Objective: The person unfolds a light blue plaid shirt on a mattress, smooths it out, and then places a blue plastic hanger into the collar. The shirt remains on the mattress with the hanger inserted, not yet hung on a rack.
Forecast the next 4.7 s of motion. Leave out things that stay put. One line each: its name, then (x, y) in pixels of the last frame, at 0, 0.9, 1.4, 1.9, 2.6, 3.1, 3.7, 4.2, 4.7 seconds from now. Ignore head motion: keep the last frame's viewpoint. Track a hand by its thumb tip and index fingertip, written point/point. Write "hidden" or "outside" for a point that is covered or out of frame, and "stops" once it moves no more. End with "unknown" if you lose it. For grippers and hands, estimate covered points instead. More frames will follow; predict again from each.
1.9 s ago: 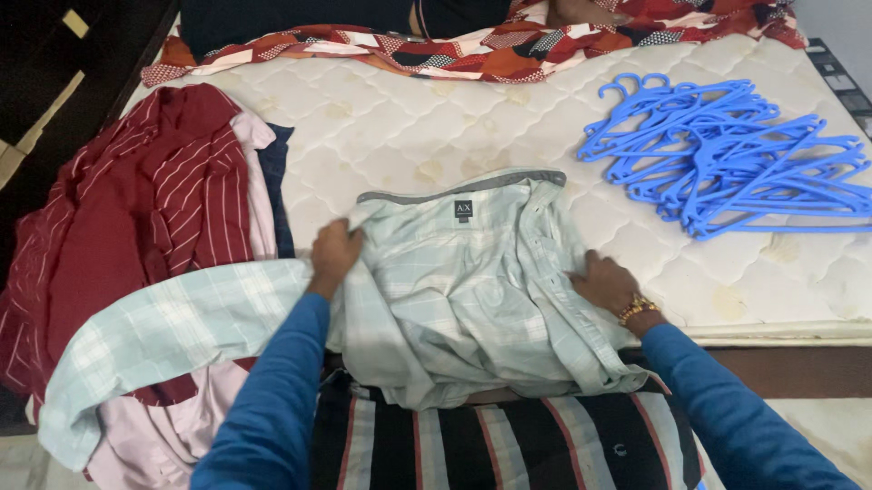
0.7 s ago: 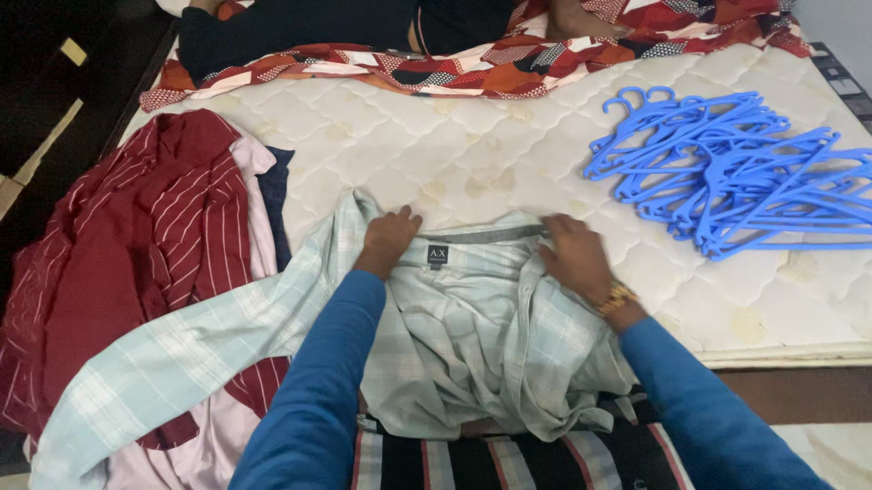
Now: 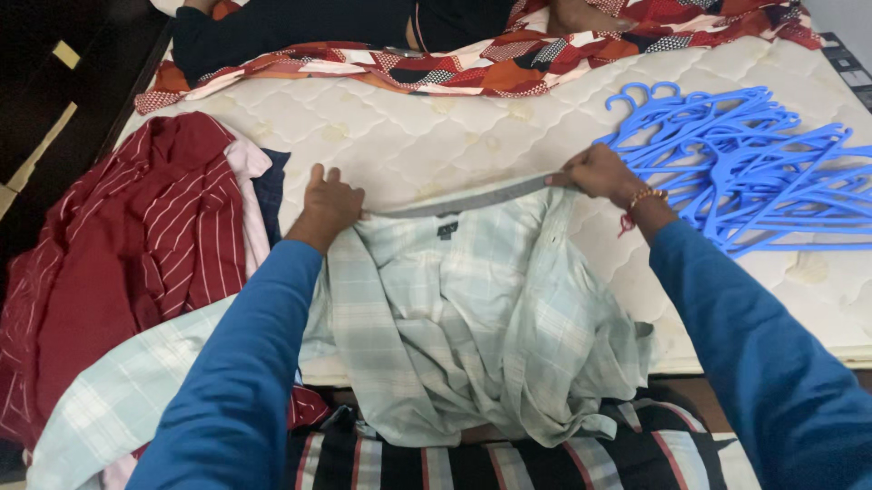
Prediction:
left hand: (364, 213)/(354, 207) (409, 255)/(385, 206) (374, 295)/(348, 283) (487, 289)/(475, 274) (523, 324)/(517, 270) (588, 285)/(573, 285) (571, 278)/(565, 268) (611, 358)/(612, 332) (501, 291)/(497, 291)
right hand: (553, 184)/(564, 187) (546, 247)/(558, 210) (566, 328)/(578, 311) (511, 372)/(495, 349) (637, 287)/(646, 290) (780, 256)/(770, 251) (638, 316)/(651, 306) (852, 394)/(845, 348) (678, 368)/(680, 326)

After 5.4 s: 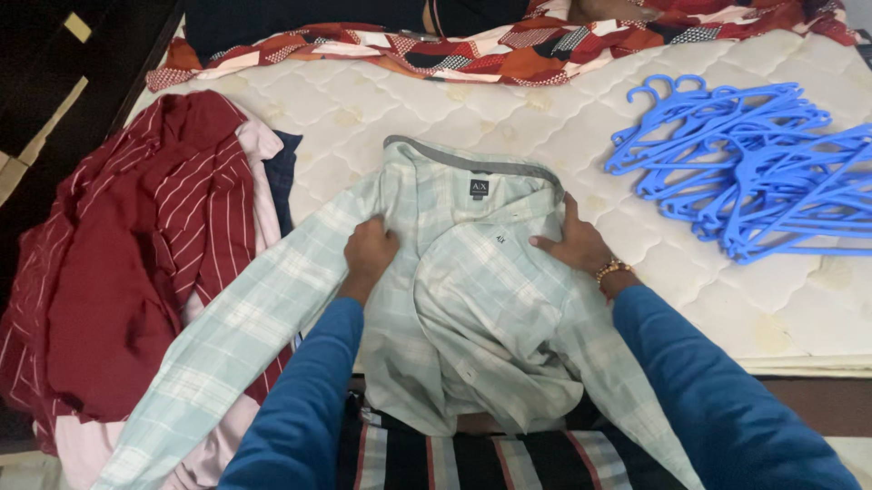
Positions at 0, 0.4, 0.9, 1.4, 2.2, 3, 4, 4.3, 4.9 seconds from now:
light blue plaid shirt: (470, 286) (474, 294) (475, 289) (477, 293) (468, 249) (457, 284) (480, 294) (483, 290) (479, 279)
left hand: (394, 232)/(382, 223) (508, 275)/(498, 271) (385, 205)/(386, 181) (409, 213)/(394, 196) (346, 125)/(327, 118) (369, 322)/(344, 316) (419, 362)/(393, 359) (408, 344)/(406, 340) (423, 336)/(398, 332)
right hand: (535, 239)/(571, 192) (541, 208)/(566, 200) (569, 223)/(549, 200) (561, 214)/(563, 219) (630, 101)/(639, 98) (509, 356)/(525, 338) (480, 377)/(477, 338) (462, 396)/(457, 387) (550, 319)/(545, 329)

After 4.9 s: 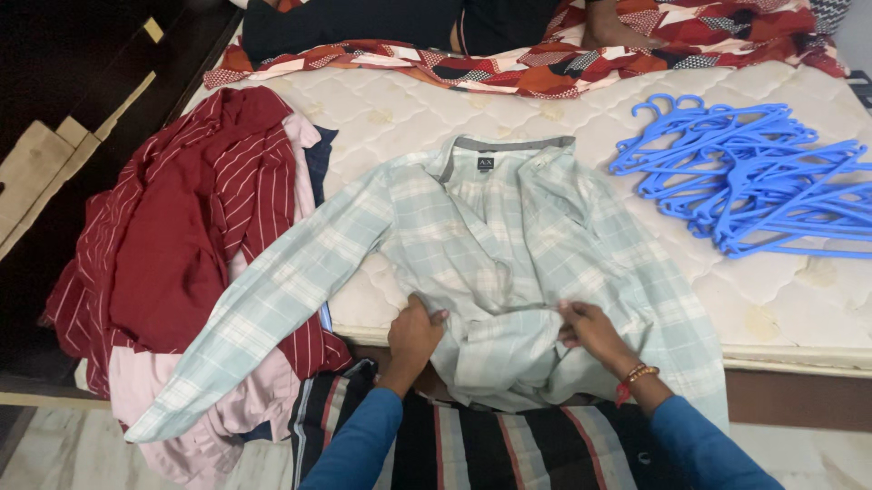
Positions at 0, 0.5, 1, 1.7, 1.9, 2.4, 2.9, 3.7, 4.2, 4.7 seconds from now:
blue plastic hanger: (788, 211) (788, 211) (788, 211) (788, 211) (788, 211) (788, 211) (834, 202) outside (764, 260) (704, 282)
left hand: (443, 314)/(419, 310) (390, 301)/(388, 307) (356, 301)/(339, 295) (548, 263)/(542, 226) (612, 268)/(615, 230) (603, 271)/(607, 243) (640, 285)/(662, 264) (636, 301)/(639, 283) (603, 288)/(593, 260) (621, 276)/(618, 244)
right hand: (560, 306)/(556, 316) (561, 326)/(552, 317) (555, 361)/(542, 362) (594, 324)/(611, 283) (592, 334)/(603, 291) (698, 299)/(691, 289) (777, 220)/(770, 225) (833, 219)/(822, 213) (695, 298)/(694, 292) (649, 312)/(638, 310)

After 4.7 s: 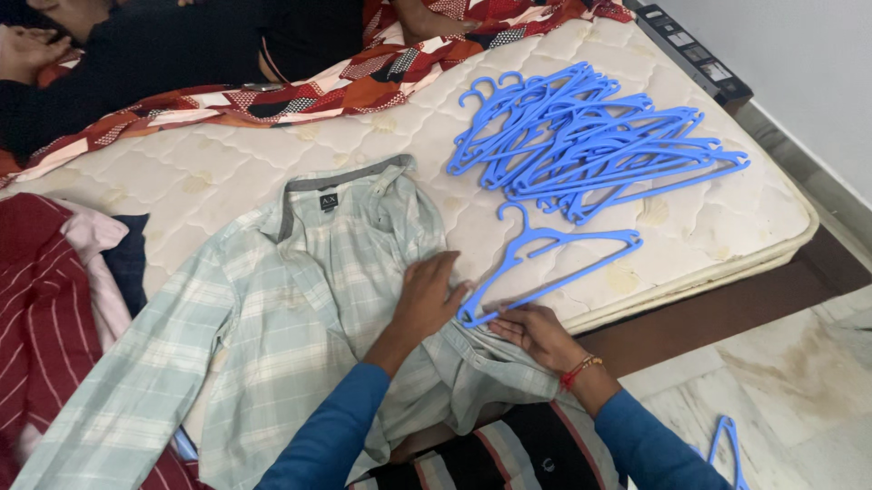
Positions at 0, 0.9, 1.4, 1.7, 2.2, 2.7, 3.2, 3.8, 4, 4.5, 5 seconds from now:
pile of blue hangers: (570, 139) (570, 130) (572, 116) (561, 108) (568, 105) stops
blue plastic hanger: (542, 265) (535, 256) (540, 250) (540, 249) (559, 241) (563, 238) (549, 243) stops
blue plastic hanger: hidden hidden hidden hidden hidden hidden (615, 106) (608, 109) (594, 98) (598, 113) (567, 152)
left hand: (466, 287)/(455, 255) (519, 302)/(505, 247) (519, 298)/(505, 245) (518, 297)/(504, 245) (538, 284)/(527, 237) (547, 274)/(525, 225) (483, 250)/(465, 220) (482, 253)/(465, 224) (482, 253)/(467, 223) (527, 185)/(528, 182) (475, 206)/(479, 191)
right hand: (506, 309)/(498, 310) (581, 189)/(580, 194) (588, 157)/(586, 157) (597, 147)/(587, 155) (611, 203)/(609, 197) (580, 258)/(584, 227) (565, 184)/(566, 155) (556, 157)/(555, 149) (572, 160)/(568, 149) (578, 208)/(567, 184) (584, 224)/(601, 193)

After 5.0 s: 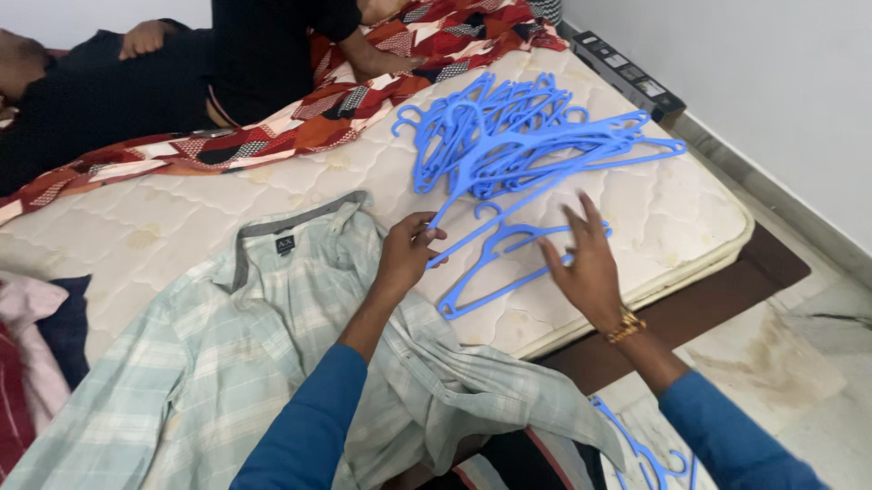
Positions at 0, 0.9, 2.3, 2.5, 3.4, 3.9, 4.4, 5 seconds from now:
blue plastic hanger: (518, 174) (523, 252) stops
blue plastic hanger: hidden (442, 124) (442, 124) (442, 124) (444, 116) (441, 119) (451, 93) (561, 235)
left hand: (433, 234)/(436, 218) (487, 320)/(466, 281) (479, 311)/(461, 278) (479, 310)/(459, 279) (436, 189)/(421, 167) (426, 184)/(421, 175) (414, 204)/(413, 187) (476, 308)/(480, 290)
right hand: (539, 245)/(552, 214) (554, 266)/(552, 278) (552, 266)/(550, 279) (559, 262)/(552, 278) (592, 266)/(554, 290) (596, 262)/(550, 287) (599, 262)/(566, 281) (549, 261)/(538, 270)

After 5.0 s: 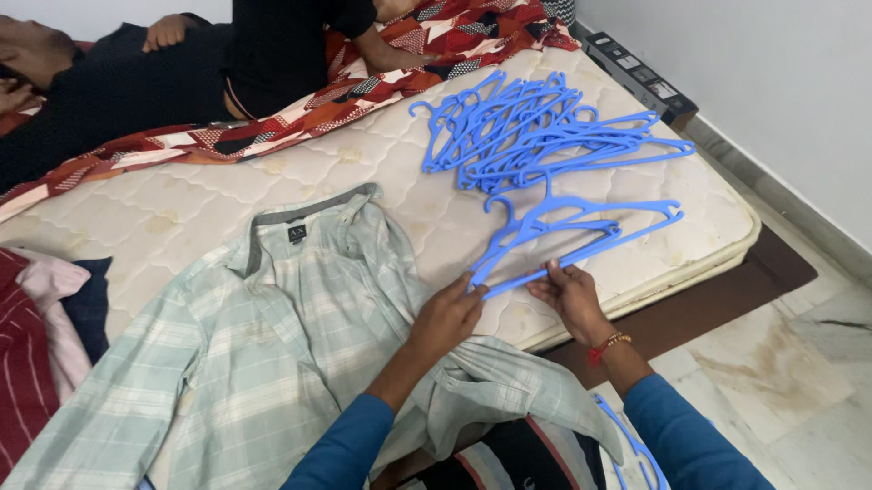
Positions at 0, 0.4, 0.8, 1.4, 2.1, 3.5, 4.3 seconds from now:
blue plastic hanger: (565, 234) (545, 250) (535, 254) (534, 252) stops
blue plastic hanger: hidden hidden hidden hidden hidden (505, 124) (521, 154)
left hand: (481, 305)/(484, 287) (486, 314)/(482, 298) (478, 316)/(469, 284) (476, 311)/(461, 285) (477, 308)/(460, 287) (480, 188)/(485, 181) (457, 180)/(464, 170)
right hand: (554, 260)/(542, 269) (542, 274)/(534, 288) (529, 276)/(526, 296) (526, 273)/(524, 297) (535, 269)/(528, 293) (601, 277)/(587, 286) (576, 200)/(566, 211)

